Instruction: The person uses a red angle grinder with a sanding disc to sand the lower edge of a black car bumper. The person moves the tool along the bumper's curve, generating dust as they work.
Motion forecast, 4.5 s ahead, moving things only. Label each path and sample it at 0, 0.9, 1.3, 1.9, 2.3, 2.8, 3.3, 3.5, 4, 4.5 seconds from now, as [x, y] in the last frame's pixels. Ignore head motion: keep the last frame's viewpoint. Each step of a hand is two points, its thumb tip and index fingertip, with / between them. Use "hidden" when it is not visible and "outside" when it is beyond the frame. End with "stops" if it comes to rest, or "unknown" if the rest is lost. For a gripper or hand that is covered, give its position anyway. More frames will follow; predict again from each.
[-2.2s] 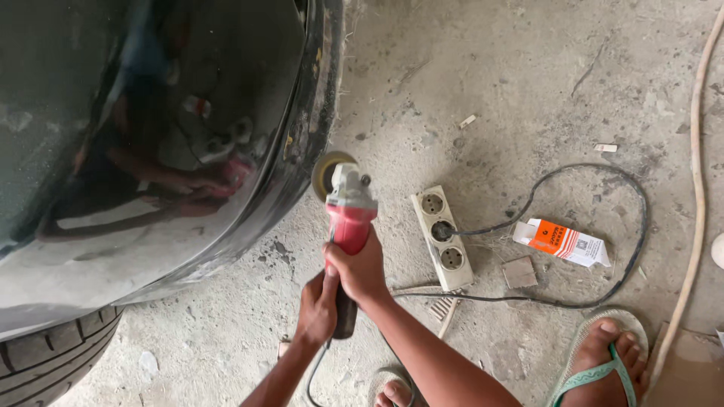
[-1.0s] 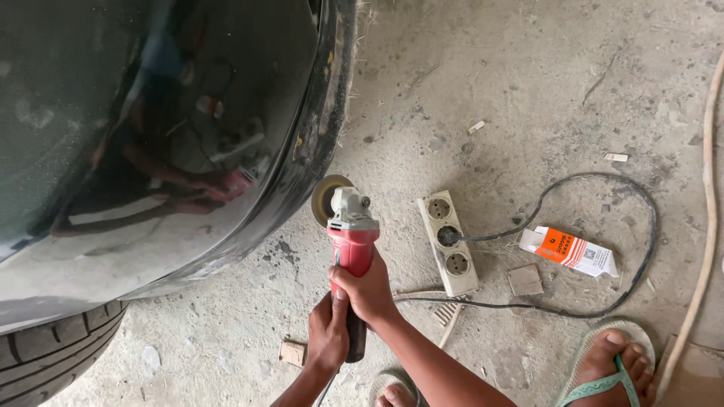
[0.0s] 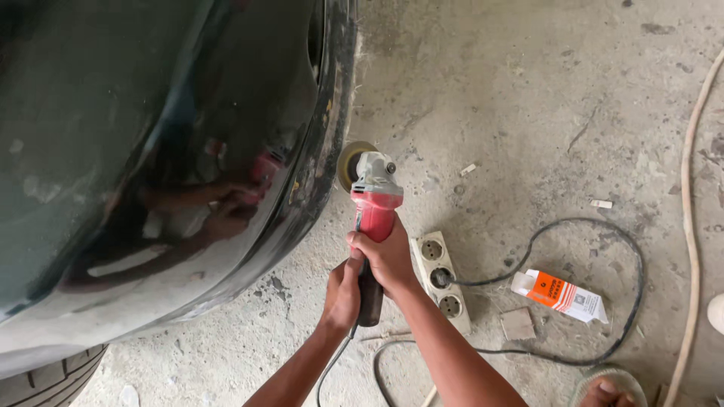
red angle grinder: [376, 219] [385, 183] [388, 189] [381, 180] [380, 207] [381, 201] [382, 217] [380, 208] [373, 212] [370, 228]
left hand: [358, 257]/[372, 286] [376, 214]/[390, 252] [388, 224]/[393, 260] [381, 220]/[387, 250] [381, 249]/[387, 279] [380, 240]/[382, 275] [381, 256]/[382, 291] [376, 248]/[377, 283] [369, 253]/[367, 289] [366, 271]/[367, 306]
right hand: [352, 242]/[365, 230] [360, 208]/[372, 199] [362, 214]/[376, 206] [363, 204]/[368, 205] [362, 234]/[368, 234] [362, 227]/[369, 226] [364, 242]/[371, 243] [359, 232]/[367, 230] [354, 237]/[362, 237] [348, 254]/[357, 252]

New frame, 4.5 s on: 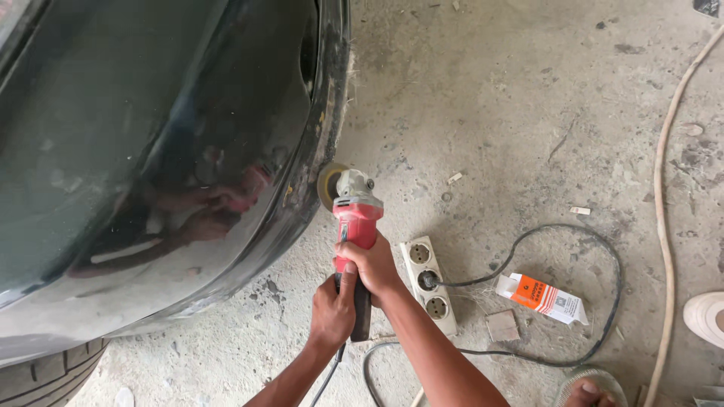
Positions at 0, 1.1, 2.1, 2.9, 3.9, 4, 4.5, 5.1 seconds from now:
red angle grinder: [358, 230] [362, 220] [363, 217] [363, 216] [362, 216] [361, 215] [362, 218] [366, 226]
left hand: [354, 270]/[355, 304] [356, 258]/[360, 293] [364, 250]/[360, 284] [360, 250]/[355, 283] [361, 250]/[354, 283] [360, 249]/[352, 282] [360, 253]/[354, 287] [359, 265]/[360, 295]
right hand: [337, 254]/[346, 252] [339, 242]/[350, 238] [335, 236]/[343, 234] [337, 234]/[342, 233] [339, 232]/[343, 233] [338, 231]/[343, 231] [337, 238]/[345, 235] [345, 247]/[352, 242]

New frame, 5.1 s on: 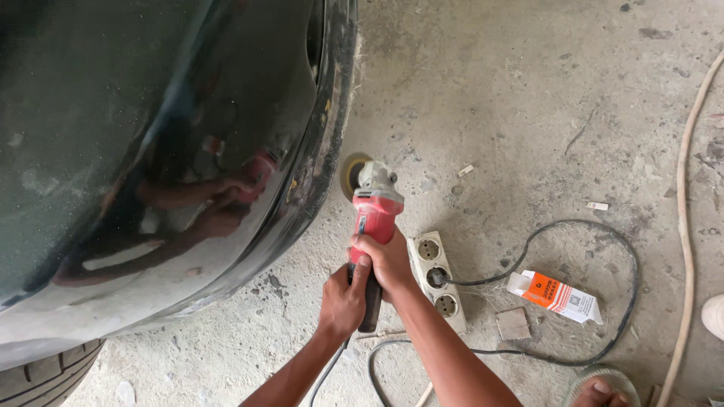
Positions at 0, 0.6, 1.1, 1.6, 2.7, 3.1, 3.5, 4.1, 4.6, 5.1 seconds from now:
red angle grinder: [376, 223] [372, 221] [376, 215] [372, 210] [370, 247] [368, 239] [370, 222] [374, 207] [372, 214] [365, 244]
left hand: [367, 264]/[368, 294] [364, 263]/[371, 295] [370, 258]/[376, 290] [367, 251]/[378, 282] [367, 291]/[376, 318] [365, 281]/[371, 308] [365, 264]/[367, 295] [368, 247]/[373, 279] [370, 256]/[373, 287] [358, 287]/[363, 315]
right hand: [353, 245]/[360, 240] [351, 246]/[362, 239] [354, 245]/[360, 237] [349, 234]/[361, 223] [349, 277]/[358, 272] [348, 265]/[353, 266] [349, 247]/[358, 243] [349, 229]/[361, 219] [346, 237]/[359, 230] [344, 270]/[356, 262]

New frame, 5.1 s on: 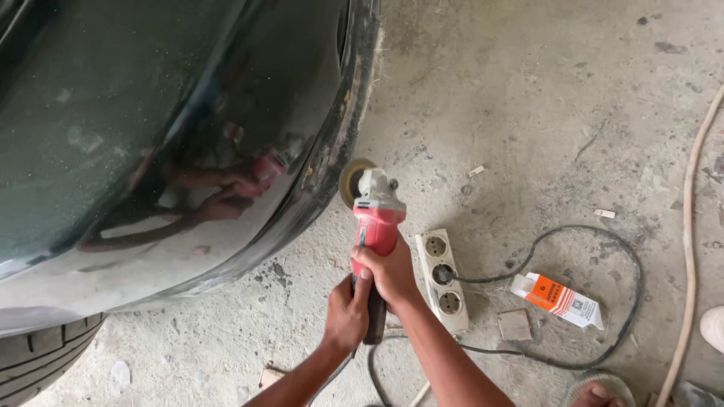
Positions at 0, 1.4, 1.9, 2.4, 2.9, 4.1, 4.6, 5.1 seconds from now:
red angle grinder: [378, 234] [390, 174] [417, 126] [452, 71] [455, 35] [414, 23] [414, 23] [414, 40]
left hand: [369, 276]/[372, 304] [380, 216]/[393, 240] [417, 153]/[421, 194] [456, 98]/[452, 144] [455, 68]/[459, 110] [413, 52]/[443, 90] [407, 63]/[438, 97] [412, 73]/[434, 112]
right hand: [356, 257]/[368, 251] [370, 198]/[380, 189] [392, 146]/[404, 142] [439, 86]/[438, 93] [438, 52]/[444, 49] [394, 52]/[411, 44] [395, 51]/[405, 41] [395, 69]/[405, 63]

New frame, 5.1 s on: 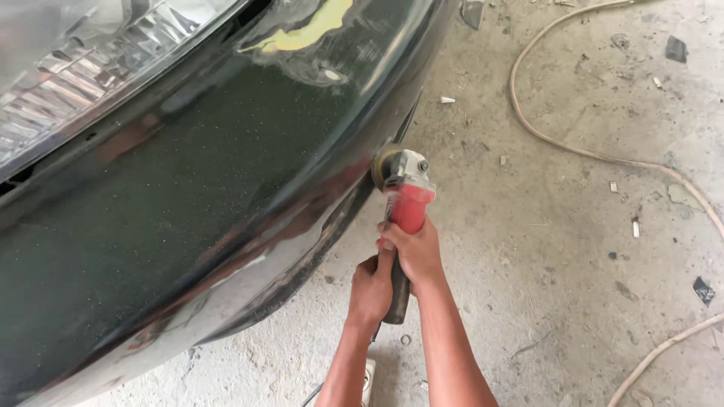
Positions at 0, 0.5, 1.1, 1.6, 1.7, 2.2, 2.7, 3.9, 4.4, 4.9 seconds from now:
red angle grinder: [407, 215] [403, 222] [405, 218] [410, 206] [412, 204] [404, 206] [402, 221] [417, 209] [414, 198] [411, 195]
left hand: [392, 246]/[399, 282] [384, 256]/[394, 294] [382, 251]/[397, 289] [394, 234]/[409, 277] [390, 235]/[407, 275] [395, 234]/[410, 266] [395, 252]/[404, 275] [412, 239]/[426, 268] [403, 227]/[428, 268] [402, 224]/[420, 258]
right hand: [378, 234]/[392, 229] [375, 241]/[388, 235] [378, 239]/[393, 231] [379, 230]/[393, 221] [379, 227]/[394, 218] [376, 225]/[403, 220] [371, 244]/[402, 236] [396, 230]/[413, 228] [394, 219]/[406, 221] [389, 216]/[400, 217]

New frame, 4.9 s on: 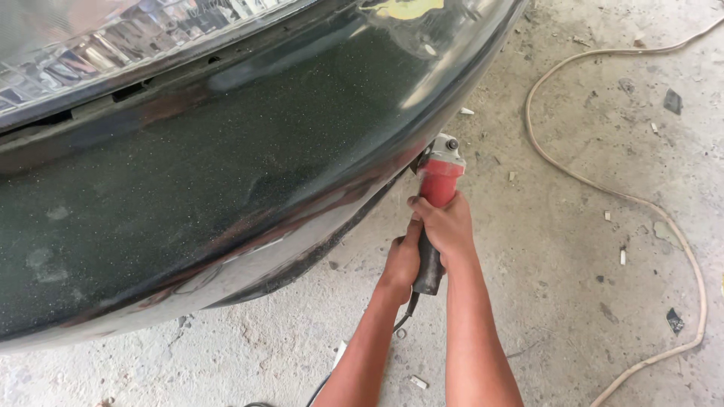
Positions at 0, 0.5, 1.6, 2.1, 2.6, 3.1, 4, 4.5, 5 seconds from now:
red angle grinder: [438, 191] [439, 190] [430, 190] [433, 197] [439, 205] [438, 215] [430, 208] [422, 218] [426, 246]
left hand: [429, 216]/[437, 254] [427, 217]/[437, 259] [422, 212]/[437, 253] [425, 225]/[434, 264] [435, 231]/[439, 280] [424, 238]/[434, 283] [417, 235]/[424, 267] [410, 248]/[419, 276] [410, 276]/[423, 315]
right hand: [411, 209]/[421, 212] [412, 207]/[420, 209] [407, 210]/[418, 217] [407, 215]/[417, 219] [415, 221]/[425, 223] [410, 229]/[421, 228] [400, 226]/[413, 229] [396, 242]/[415, 237] [393, 263]/[405, 260]

